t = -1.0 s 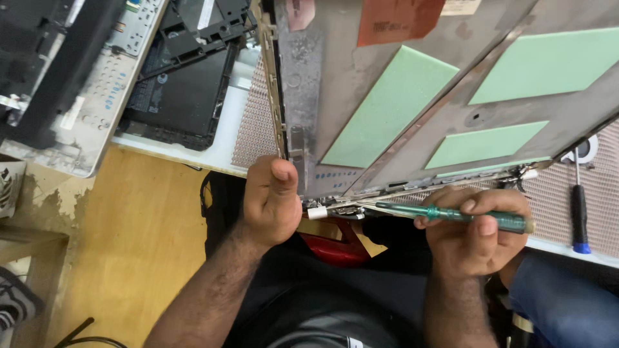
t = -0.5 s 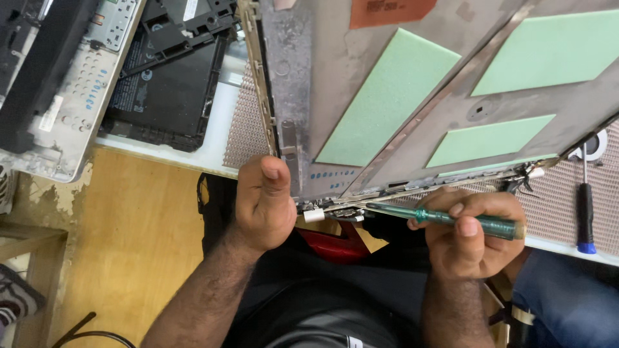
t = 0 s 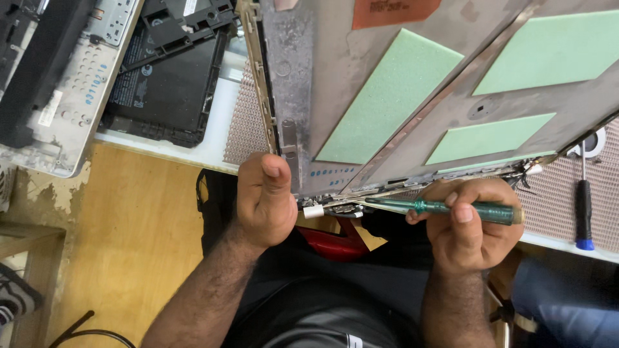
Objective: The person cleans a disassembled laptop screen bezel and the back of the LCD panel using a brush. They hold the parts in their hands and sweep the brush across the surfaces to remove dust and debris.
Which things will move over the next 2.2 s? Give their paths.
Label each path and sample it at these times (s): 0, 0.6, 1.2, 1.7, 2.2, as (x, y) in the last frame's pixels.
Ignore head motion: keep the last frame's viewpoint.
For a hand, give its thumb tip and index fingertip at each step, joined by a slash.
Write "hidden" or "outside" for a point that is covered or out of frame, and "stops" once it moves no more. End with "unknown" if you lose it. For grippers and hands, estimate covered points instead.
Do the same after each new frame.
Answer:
laptop screen back cover with green pads: (440, 75) (438, 81) (445, 85) (442, 91) (467, 115)
green-handled screwdriver: (441, 208) (438, 205) (448, 222) (457, 207) (437, 220)
left hand: (277, 167)/(270, 200) (274, 168)/(269, 201) (280, 173)/(270, 203) (276, 183)/(272, 211) (297, 203)/(331, 175)
right hand: (463, 209)/(454, 210) (457, 212)/(450, 211) (460, 224)/(461, 224) (477, 208)/(476, 208) (449, 226)/(448, 220)

